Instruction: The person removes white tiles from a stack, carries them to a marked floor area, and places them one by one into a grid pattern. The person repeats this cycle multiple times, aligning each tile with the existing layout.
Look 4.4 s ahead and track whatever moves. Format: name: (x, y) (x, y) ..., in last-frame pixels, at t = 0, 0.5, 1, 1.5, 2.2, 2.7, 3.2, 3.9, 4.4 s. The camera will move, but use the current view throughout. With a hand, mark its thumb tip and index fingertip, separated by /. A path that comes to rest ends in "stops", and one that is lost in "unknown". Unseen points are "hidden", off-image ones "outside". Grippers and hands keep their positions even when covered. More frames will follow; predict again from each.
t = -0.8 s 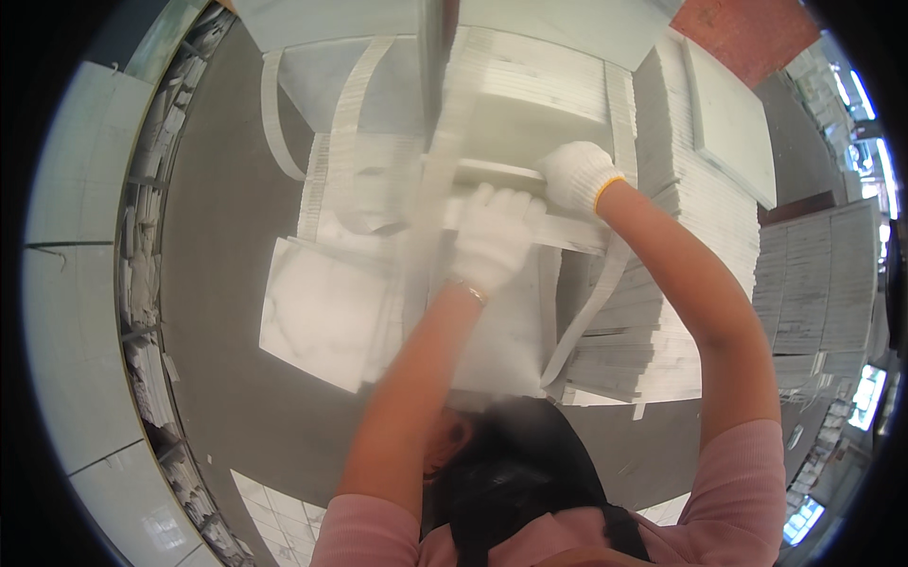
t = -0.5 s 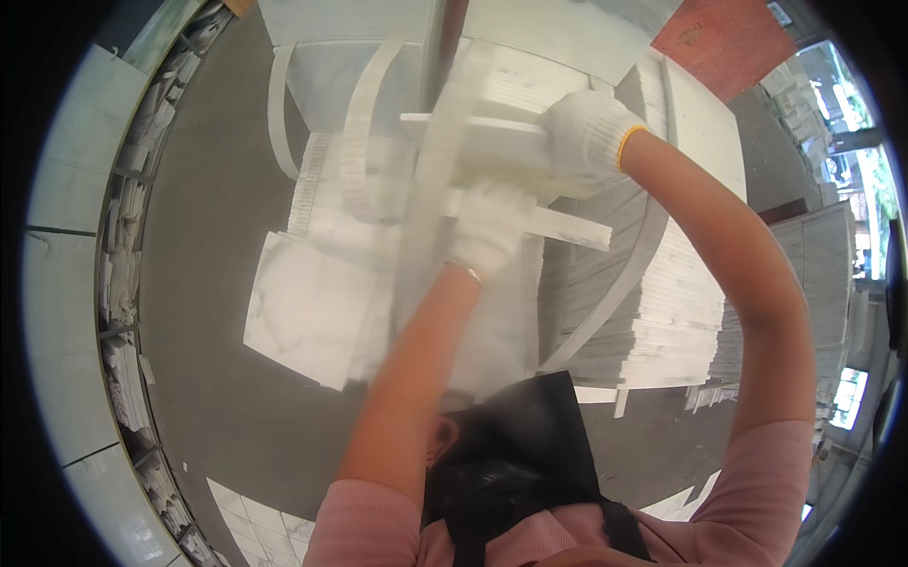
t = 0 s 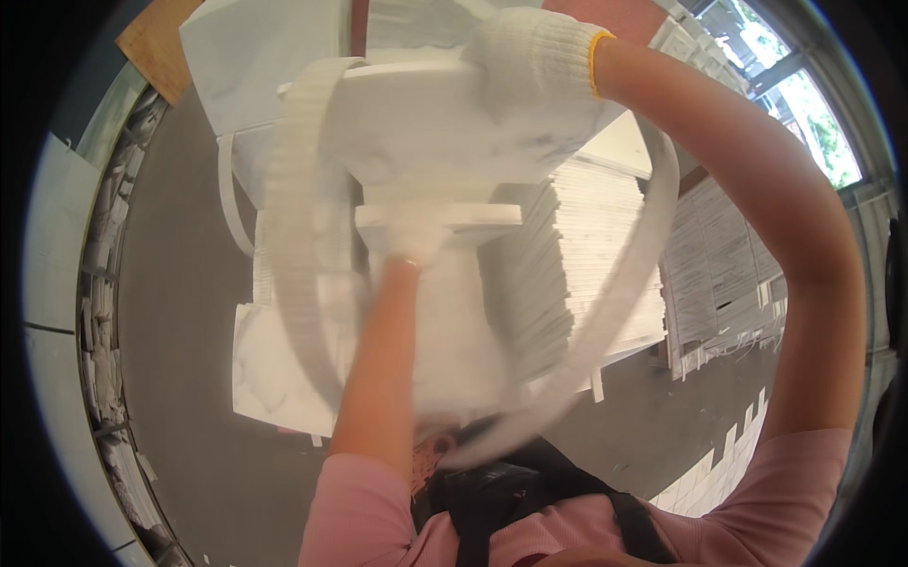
white marble tile with grey veins: (447, 130) (591, 187) (652, 318) (642, 385) (613, 495) (561, 558) outside outside outside
left hand: (444, 225)/(434, 204) (426, 204)/(419, 178) (492, 309)/(505, 297) (548, 366)/(566, 356) (621, 441)/(613, 436) (602, 525)/(594, 521) outside outside (634, 560)/(622, 563)
right hand: (502, 103)/(501, 91) (668, 196)/(666, 159) (706, 322)/(699, 285) (696, 399)/(686, 376) (621, 535)/(618, 521) outside outside outside outside

